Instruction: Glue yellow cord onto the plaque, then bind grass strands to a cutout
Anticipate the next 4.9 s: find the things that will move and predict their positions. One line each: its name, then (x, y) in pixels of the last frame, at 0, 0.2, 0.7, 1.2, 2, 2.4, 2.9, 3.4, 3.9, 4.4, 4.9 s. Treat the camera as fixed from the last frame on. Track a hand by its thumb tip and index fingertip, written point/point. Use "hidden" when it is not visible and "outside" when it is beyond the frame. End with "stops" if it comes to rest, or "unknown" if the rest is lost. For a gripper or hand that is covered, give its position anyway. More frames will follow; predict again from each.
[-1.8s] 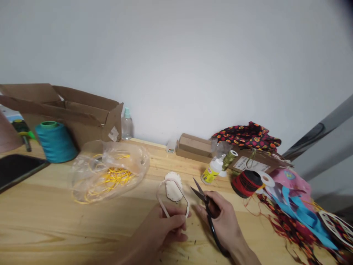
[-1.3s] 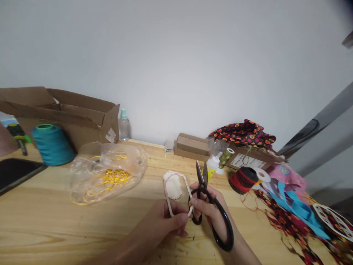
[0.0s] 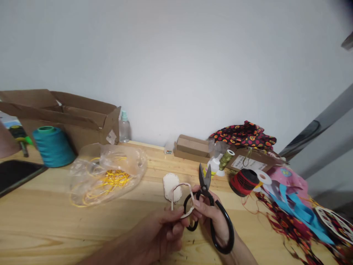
black-handled scissors: (208, 200) (209, 201) (208, 202) (203, 212) (202, 215) (201, 215) (200, 215) (203, 214) (189, 215) (209, 220) (258, 235)
thin wooden frame cutout: (183, 202) (182, 198) (179, 197) (171, 190) (168, 193) (168, 192) (168, 193) (170, 194) (173, 199) (173, 189) (174, 195)
left hand: (186, 208)/(187, 222) (188, 205)/(191, 224) (194, 213)/(191, 223) (186, 202)/(184, 214) (185, 202)/(183, 217) (185, 202)/(183, 215) (184, 204)/(182, 220) (183, 205)/(182, 222) (184, 213)/(182, 233) (185, 204)/(181, 216) (189, 208)/(187, 207)
right hand: (196, 203)/(194, 191) (195, 204)/(195, 191) (196, 197)/(195, 191) (201, 215)/(197, 206) (199, 212)/(197, 210) (198, 213)/(196, 211) (199, 212)/(197, 212) (193, 208)/(191, 202) (188, 211)/(185, 213) (215, 223)/(208, 227) (235, 233)/(238, 232)

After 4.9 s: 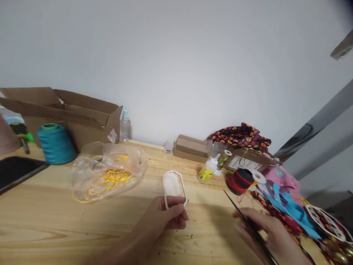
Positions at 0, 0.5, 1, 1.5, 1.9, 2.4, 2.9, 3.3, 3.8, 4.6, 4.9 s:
black-handled scissors: (251, 228) (196, 187) (197, 201) (194, 206) (194, 206) (193, 206) (193, 205) (198, 199) (195, 208) (200, 211) (202, 212)
thin wooden frame cutout: (174, 191) (173, 190) (167, 181) (167, 188) (166, 188) (167, 191) (165, 196) (172, 195) (173, 200) (175, 205) (171, 203)
left hand: (188, 203)/(186, 203) (188, 204)/(188, 209) (183, 190)/(180, 201) (183, 197)/(183, 205) (182, 198)/(181, 207) (184, 201)/(182, 210) (185, 213)/(183, 221) (186, 205)/(184, 215) (189, 210)/(191, 217) (190, 211)/(186, 209) (186, 205)/(181, 196)
right hand: (231, 227)/(233, 226) (185, 187)/(185, 181) (197, 204)/(190, 195) (195, 206)/(189, 201) (194, 205)/(190, 202) (193, 206)/(189, 203) (193, 201)/(190, 199) (192, 196)/(190, 190) (186, 206)/(182, 196) unknown

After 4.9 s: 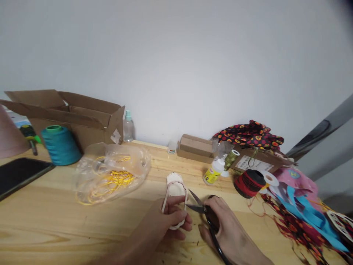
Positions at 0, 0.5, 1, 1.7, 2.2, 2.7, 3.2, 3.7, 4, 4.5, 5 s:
black-handled scissors: (208, 217) (201, 213) (205, 209) (201, 213) (198, 212) (198, 212) (202, 210) (199, 211) (202, 204) (202, 201) (191, 204)
thin wooden frame cutout: (175, 206) (171, 202) (170, 203) (170, 201) (167, 199) (166, 199) (166, 199) (168, 199) (172, 204) (174, 201) (174, 208)
left hand: (191, 210)/(186, 199) (188, 207)/(187, 200) (187, 207)/(183, 198) (188, 205)/(184, 195) (184, 203)/(181, 195) (185, 207)/(180, 197) (183, 201)/(178, 193) (186, 205)/(181, 194) (193, 217)/(191, 205) (189, 209)/(190, 207) (190, 210)/(190, 210)
right hand: (209, 225)/(201, 210) (198, 212)/(196, 209) (198, 209)/(198, 203) (197, 214)/(195, 210) (197, 209)/(195, 209) (198, 207)/(196, 207) (198, 211)/(196, 207) (197, 210)/(195, 209) (198, 200)/(200, 199) (189, 197)/(187, 185) (193, 206)/(182, 193)

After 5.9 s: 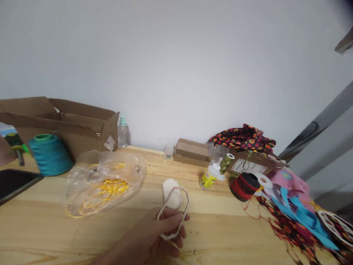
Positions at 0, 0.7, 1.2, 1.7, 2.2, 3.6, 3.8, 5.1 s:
black-handled scissors: hidden (202, 197) (205, 204) (192, 211) (197, 223) (200, 230) (199, 228) (199, 227)
thin wooden frame cutout: (173, 213) (174, 217) (173, 225) (160, 208) (161, 222) (162, 229) stops
left hand: (182, 213)/(185, 218) (172, 193)/(189, 222) (190, 225)/(195, 240) (178, 202)/(177, 214) (183, 217)/(176, 234) (185, 219)/(172, 245) (184, 218)/(171, 244) (184, 224)/(172, 247)

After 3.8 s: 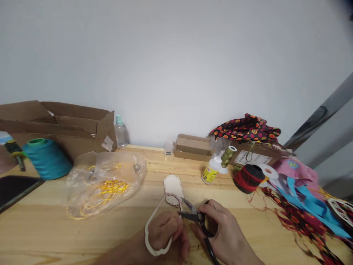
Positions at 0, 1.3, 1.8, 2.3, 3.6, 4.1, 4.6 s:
black-handled scissors: (203, 223) (203, 222) (208, 210) (204, 208) (210, 214) (210, 216) (217, 216)
thin wooden frame cutout: (163, 225) (165, 225) (168, 228) (163, 221) (165, 222) (166, 224) (169, 216)
left hand: (185, 215)/(174, 241) (186, 221)/(175, 244) (194, 229)/(178, 252) (185, 208)/(190, 233) (190, 219)/(183, 243) (192, 222)/(183, 247) unknown
right hand: (200, 225)/(196, 218) (199, 224)/(198, 215) (191, 214)/(189, 195) (194, 216)/(192, 201) (205, 214)/(203, 207) (204, 218)/(201, 210) (197, 210)/(196, 196)

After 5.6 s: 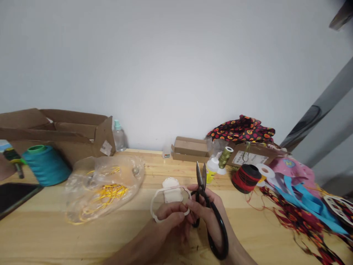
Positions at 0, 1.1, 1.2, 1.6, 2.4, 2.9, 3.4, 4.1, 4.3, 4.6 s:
black-handled scissors: (204, 200) (205, 216) (205, 220) (205, 218) (205, 220) (204, 223) (204, 218) (206, 211) (209, 214) (204, 221)
thin wooden frame cutout: (171, 205) (165, 205) (166, 205) (166, 207) (166, 206) (167, 208) (164, 206) (169, 223) (162, 206) (162, 206)
left hand: (187, 214)/(191, 222) (183, 210)/(189, 222) (183, 210)/(189, 221) (181, 210)/(189, 221) (184, 208)/(189, 217) (184, 208)/(187, 221) (184, 206)/(184, 222) (185, 218)/(185, 236) (181, 211)/(183, 226) (182, 209)/(181, 223)
right hand: (187, 199)/(189, 189) (198, 218)/(199, 213) (198, 219)/(198, 214) (201, 218)/(199, 213) (199, 223)/(199, 215) (199, 226)/(198, 218) (200, 221)/(198, 215) (202, 213)/(200, 208) (202, 215)/(202, 209) (200, 224)/(198, 218)

